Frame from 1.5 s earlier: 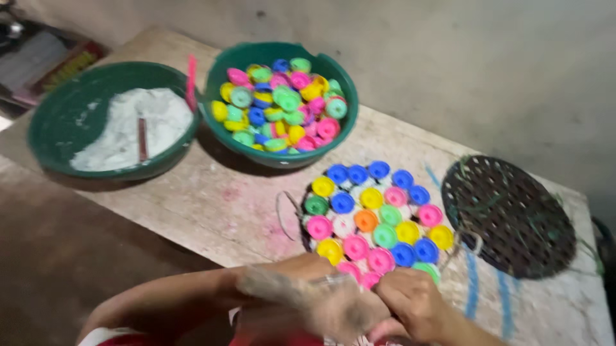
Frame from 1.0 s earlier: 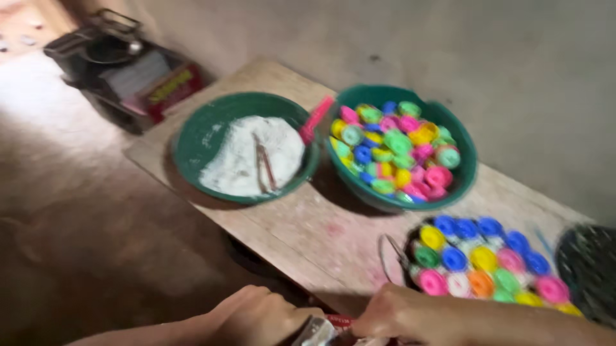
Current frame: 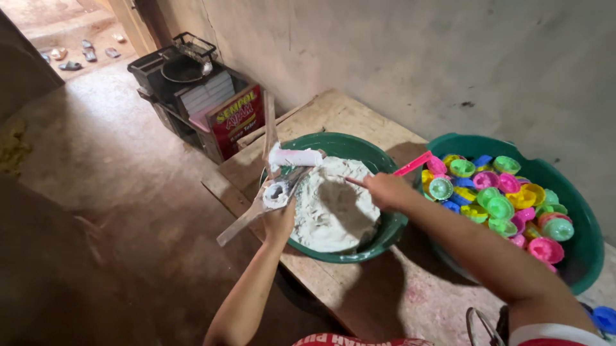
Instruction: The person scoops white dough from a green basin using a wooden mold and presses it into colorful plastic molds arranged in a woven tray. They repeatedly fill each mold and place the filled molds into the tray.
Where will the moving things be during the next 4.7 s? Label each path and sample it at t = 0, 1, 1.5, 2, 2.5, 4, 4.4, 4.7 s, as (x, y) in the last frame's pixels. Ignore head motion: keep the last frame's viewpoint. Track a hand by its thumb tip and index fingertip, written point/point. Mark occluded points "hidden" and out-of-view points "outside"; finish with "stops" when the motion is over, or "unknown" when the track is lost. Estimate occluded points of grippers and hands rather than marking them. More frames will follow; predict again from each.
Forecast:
wooden dough press base with brass barrel: (276, 195) (261, 182) (327, 205) (308, 188) (327, 190) (308, 191) (309, 183) (296, 173)
wooden press plunger with white piston: (277, 156) (260, 142) (348, 173) (322, 145) (328, 137) (325, 158) (313, 145) (303, 139)
brown wooden spatula stick: (358, 182) (345, 201) (374, 194) (362, 181) (369, 201) (404, 215) (355, 228) (350, 229)
left hand: (291, 195)/(282, 180) (277, 174)/(269, 168) (336, 203)/(331, 175) (323, 181)/(315, 161) (335, 190)/(329, 161) (325, 196)/(317, 176) (317, 191)/(310, 168) (308, 184)/(303, 167)
right hand: (377, 194)/(373, 189) (367, 211)/(344, 200) (403, 210)/(384, 197) (394, 211)/(381, 187) (384, 219)/(377, 198) (410, 230)/(402, 220) (367, 237)/(359, 216) (370, 240)/(362, 223)

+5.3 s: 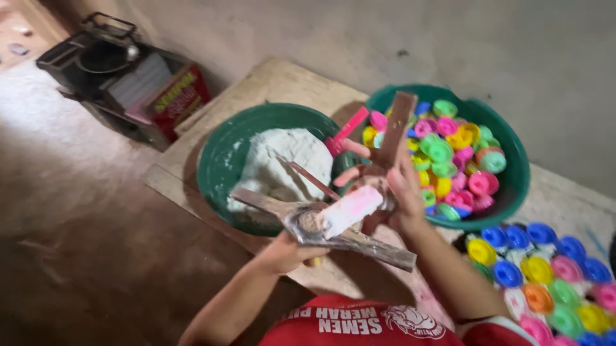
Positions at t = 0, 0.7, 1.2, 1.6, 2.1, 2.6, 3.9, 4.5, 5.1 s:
wooden dough press base with brass barrel: (314, 227) (499, 292) outside (601, 293) (590, 288) (614, 281) (599, 305) (610, 305) (607, 297)
wooden press plunger with white piston: (375, 192) (554, 289) outside outside outside outside outside outside outside
left hand: (329, 247)/(338, 217) (526, 329)/(543, 281) (599, 211)/outside (563, 209)/(579, 219) (560, 207)/(582, 220) (539, 285)/(562, 265) (559, 222)/(568, 231) (567, 221)/(574, 230) (569, 225)/(588, 242)
right hand: (388, 176)/(385, 121) (600, 324)/(532, 272) outside outside/(608, 327) outside outside outside outside outside

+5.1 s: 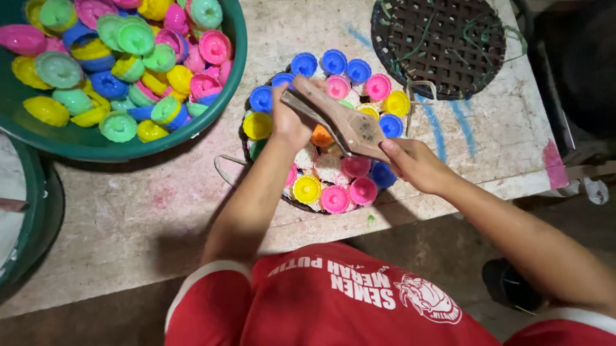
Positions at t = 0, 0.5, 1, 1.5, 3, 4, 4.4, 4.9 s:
wooden dough press base with brass barrel: (343, 143) (371, 128) (361, 155) (356, 148) (428, 151) (347, 192) (260, 315) outside
wooden press plunger with white piston: (361, 131) (396, 121) (376, 141) (369, 135) (450, 156) (366, 203) (291, 328) outside
left hand: (292, 87)/(314, 94) (320, 171)/(327, 145) (307, 88)/(317, 102) (307, 85)/(313, 100) (349, 169)/(361, 149) (362, 208)/(369, 176) outside/(263, 318) outside
right hand: (385, 140)/(393, 167) (415, 139)/(415, 165) (401, 147)/(406, 170) (390, 149)/(397, 159) (464, 181)/(431, 187) (389, 226)/(400, 198) (323, 334)/(301, 276) outside

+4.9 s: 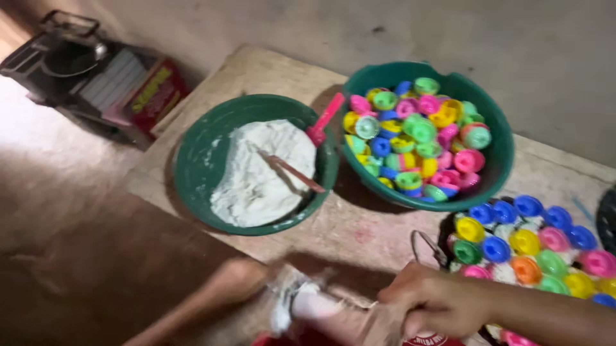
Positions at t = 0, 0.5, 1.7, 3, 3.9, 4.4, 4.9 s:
wooden dough press base with brass barrel: (281, 303) (178, 191) (140, 175) (215, 188) (200, 167) (215, 192) (217, 186)
wooden press plunger with white piston: (371, 325) (194, 137) (135, 132) (247, 155) (197, 116) (246, 159) (245, 149)
brown wooden spatula stick: (292, 171) (271, 160) (255, 182) (295, 174) (251, 191) (292, 179) (285, 175)
left hand: (282, 297)/(290, 291) (200, 196)/(204, 190) (160, 170)/(139, 156) (233, 190)/(228, 166) (204, 160)/(172, 131) (240, 196)/(235, 170) (237, 190)/(228, 159)
right hand: (408, 337)/(403, 322) (257, 163)/(251, 134) (245, 179)/(223, 176) (246, 192)/(235, 181) (242, 196)/(230, 175) (244, 197)/(241, 186) (235, 191)/(234, 185)

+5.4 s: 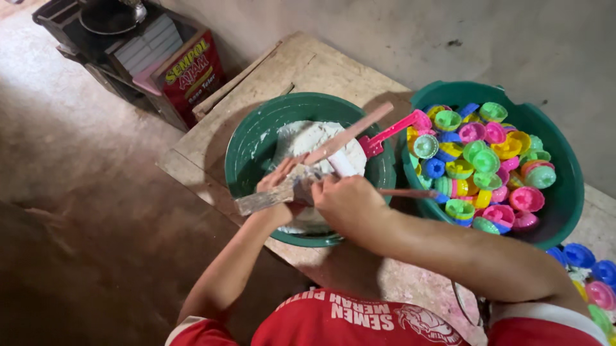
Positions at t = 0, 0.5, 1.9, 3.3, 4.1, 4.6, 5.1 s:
wooden dough press base with brass barrel: (296, 187) (287, 174) (476, 295) outside outside outside outside
wooden press plunger with white piston: (329, 150) (297, 116) outside outside outside outside outside
brown wooden spatula stick: (378, 191) (323, 177) (497, 218) hidden hidden hidden hidden
left hand: (311, 196)/(305, 156) (291, 168)/(272, 130) (489, 318)/(495, 301) outside outside outside outside
right hand: (330, 200)/(329, 189) (338, 203)/(319, 170) outside outside outside outside outside

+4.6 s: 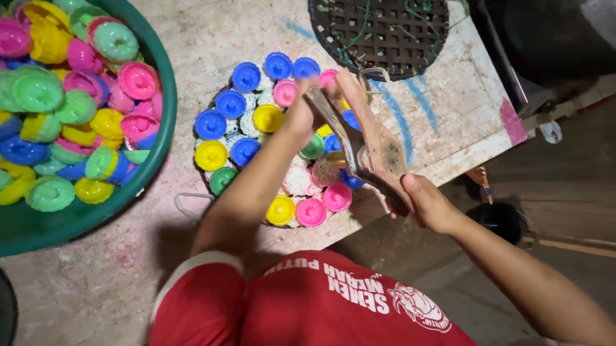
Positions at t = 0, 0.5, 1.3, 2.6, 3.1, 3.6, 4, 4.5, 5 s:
wooden dough press base with brass barrel: (354, 154) (374, 145) (358, 192) (356, 180) (363, 171) (388, 150) (330, 219) outside outside
wooden press plunger with white piston: (387, 155) (411, 148) (382, 186) (377, 173) (385, 167) (415, 156) (354, 208) outside outside
left hand: (311, 77)/(328, 89) (309, 184)/(319, 159) (311, 115)/(324, 130) (318, 104)/(325, 115) (327, 121)/(343, 145) (316, 197)/(323, 181) (340, 223)/(356, 200) outside outside
right hand: (410, 175)/(388, 204) (430, 173)/(389, 176) (402, 199)/(407, 225) (399, 184)/(400, 204) (407, 182)/(407, 203) (434, 178)/(419, 196) (387, 241)/(395, 205) outside/(375, 345) outside/(174, 340)

